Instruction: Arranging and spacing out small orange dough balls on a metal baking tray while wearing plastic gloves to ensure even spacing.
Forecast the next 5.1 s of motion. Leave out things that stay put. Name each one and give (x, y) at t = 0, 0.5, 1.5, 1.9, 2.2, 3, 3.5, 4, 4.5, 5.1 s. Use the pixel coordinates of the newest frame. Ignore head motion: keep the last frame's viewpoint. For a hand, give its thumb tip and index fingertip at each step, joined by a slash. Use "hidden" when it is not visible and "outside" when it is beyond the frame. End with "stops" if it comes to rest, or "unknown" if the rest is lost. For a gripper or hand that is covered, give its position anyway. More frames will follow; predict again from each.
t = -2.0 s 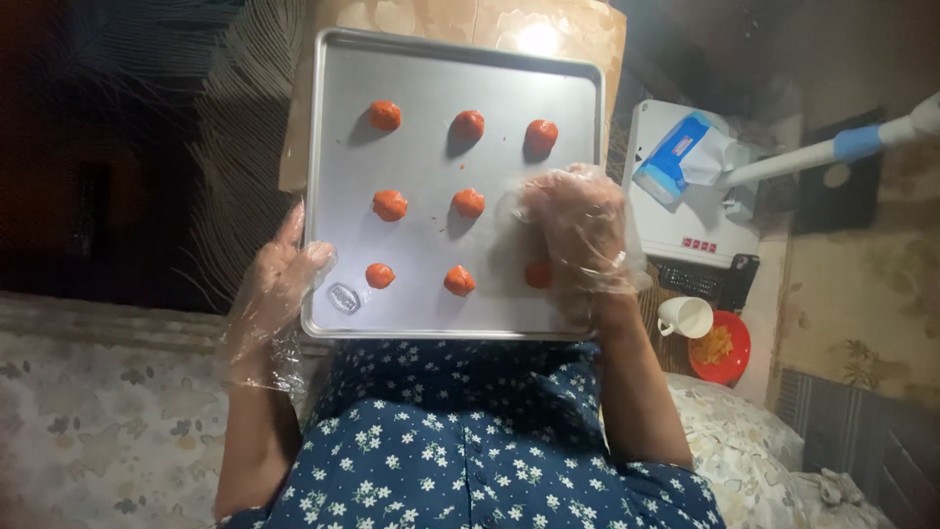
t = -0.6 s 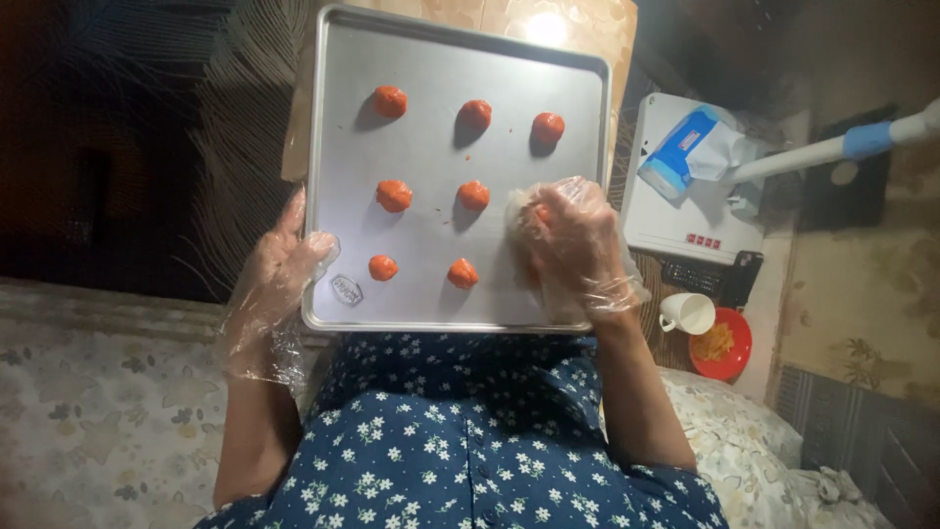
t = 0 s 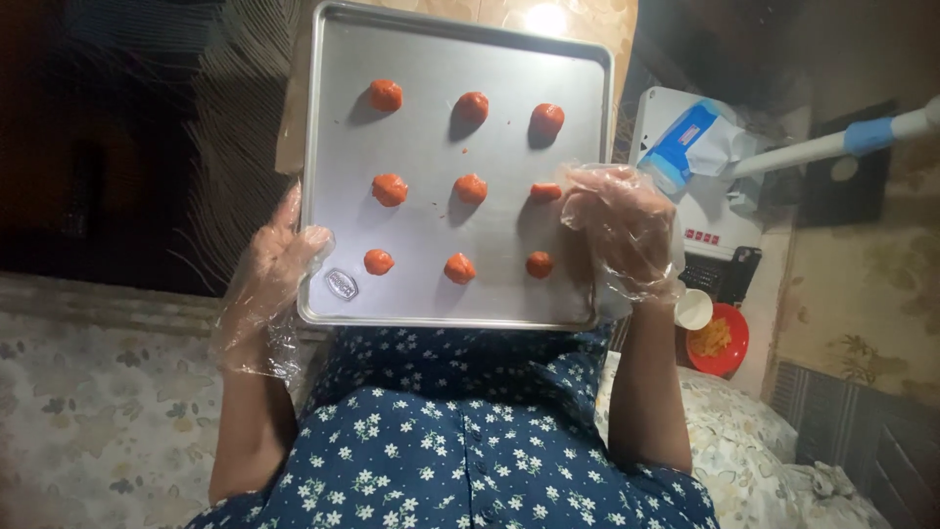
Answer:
right hand: (548, 195)/(556, 165) (533, 221)/(549, 210) (514, 195)/(511, 186) (546, 201)/(532, 185) (534, 205)/(520, 195) (531, 193)/(522, 198) (555, 194)/(527, 186) (568, 190)/(561, 179) (525, 192)/(523, 183) (563, 207)/(551, 158)

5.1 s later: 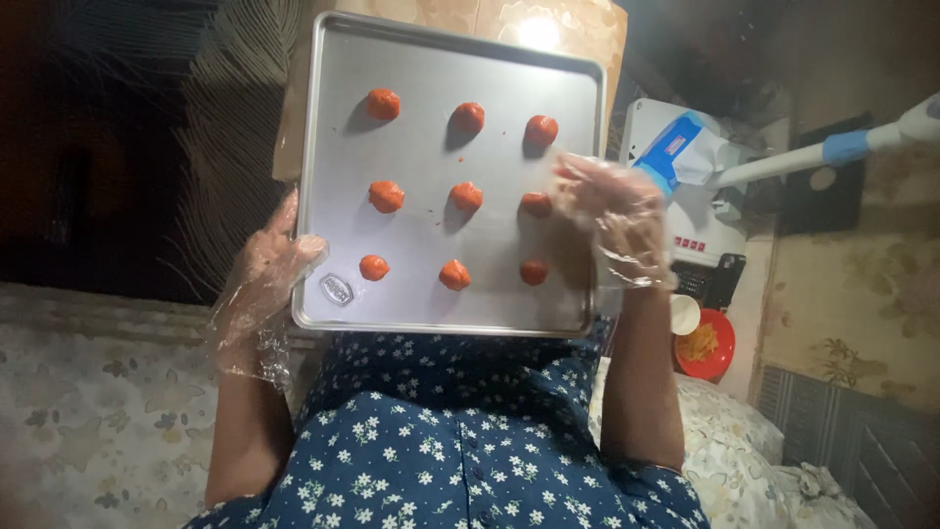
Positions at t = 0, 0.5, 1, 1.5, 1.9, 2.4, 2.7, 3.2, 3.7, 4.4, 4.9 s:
right hand: (561, 214)/(548, 166) (548, 202)/(541, 180) (524, 210)/(516, 194) (512, 199)/(525, 185) (520, 205)/(527, 170) (516, 222)/(522, 199) (537, 211)/(538, 194) (531, 234)/(548, 203) (535, 199)/(529, 169) (513, 206)/(516, 192) (520, 191)/(527, 184)

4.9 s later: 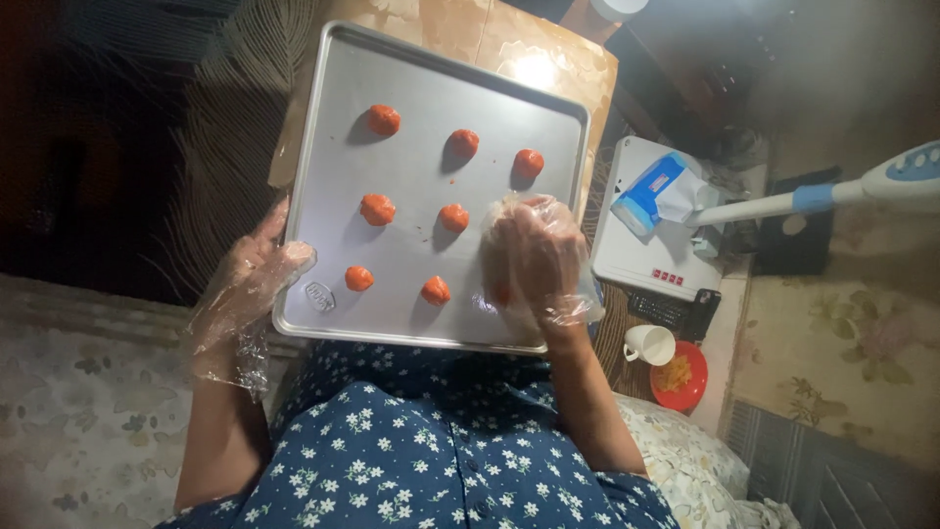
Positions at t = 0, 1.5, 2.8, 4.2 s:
right hand: (506, 218)/(513, 211) (521, 225)/(502, 226) (501, 221)/(494, 219) (504, 239)/(509, 204)

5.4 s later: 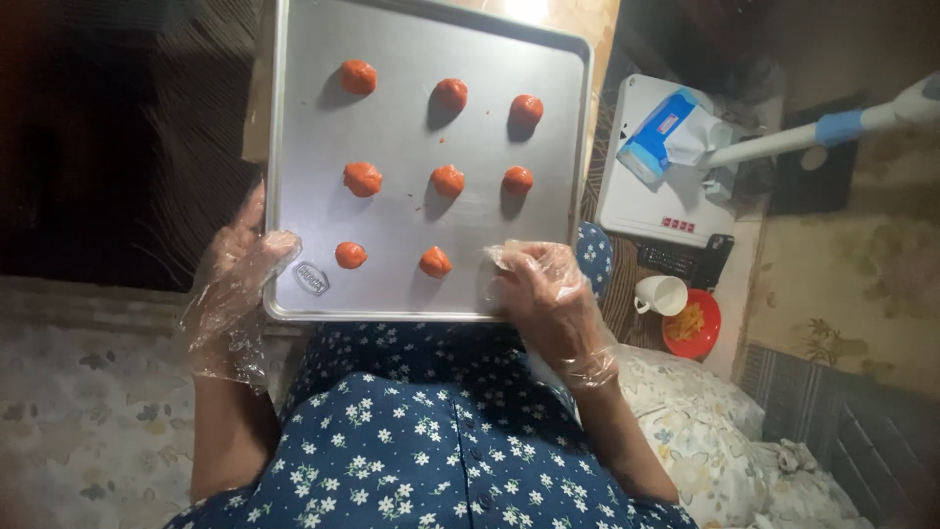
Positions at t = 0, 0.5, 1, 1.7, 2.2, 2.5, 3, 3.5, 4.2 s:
left hand: (304, 241)/(292, 173) (292, 245)/(288, 183) (288, 250)/(288, 194) (299, 247)/(296, 181) (296, 238)/(290, 173) (298, 243)/(292, 178) stops
right hand: (505, 275)/(499, 259) (507, 264)/(494, 262) (496, 266)/(482, 257) (518, 263)/(482, 259) (532, 268)/(497, 267) (530, 255)/(501, 253) (497, 267)/(477, 249) (508, 271)/(487, 255) (492, 268)/(488, 256)

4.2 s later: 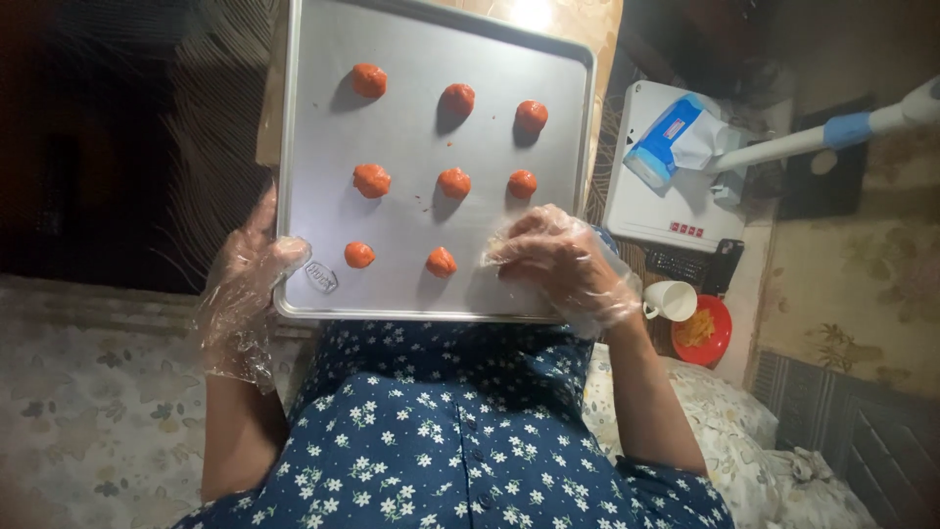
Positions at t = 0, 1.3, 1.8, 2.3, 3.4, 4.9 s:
right hand: (497, 269)/(493, 257) (508, 257)/(493, 245) (499, 269)/(498, 257) (493, 255)/(507, 248) (525, 269)/(513, 243) (526, 230)/(515, 222)

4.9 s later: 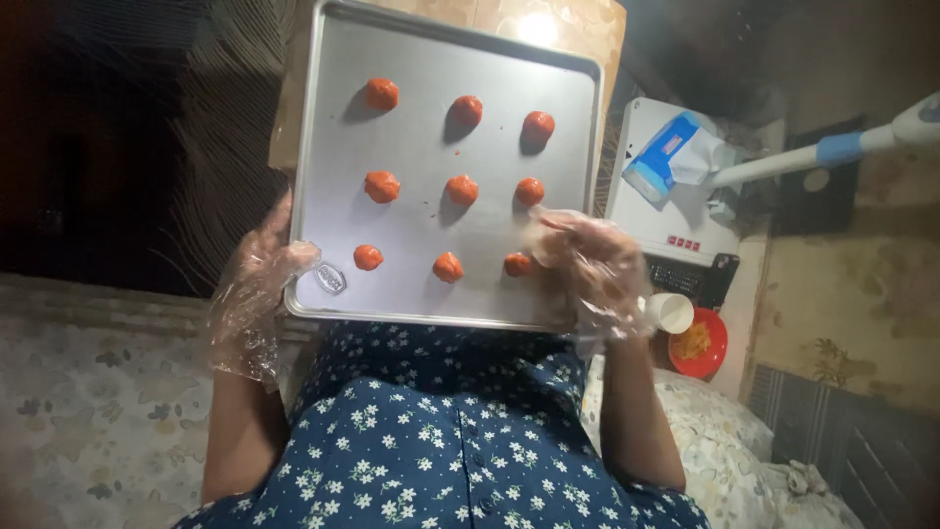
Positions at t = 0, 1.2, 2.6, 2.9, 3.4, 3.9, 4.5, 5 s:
right hand: (535, 235)/(524, 228) (510, 258)/(498, 252) (506, 256)/(501, 242) (506, 268)/(490, 257) (519, 248)/(513, 230) (522, 251)/(516, 239) (536, 262)/(516, 266) (521, 276)/(518, 267)

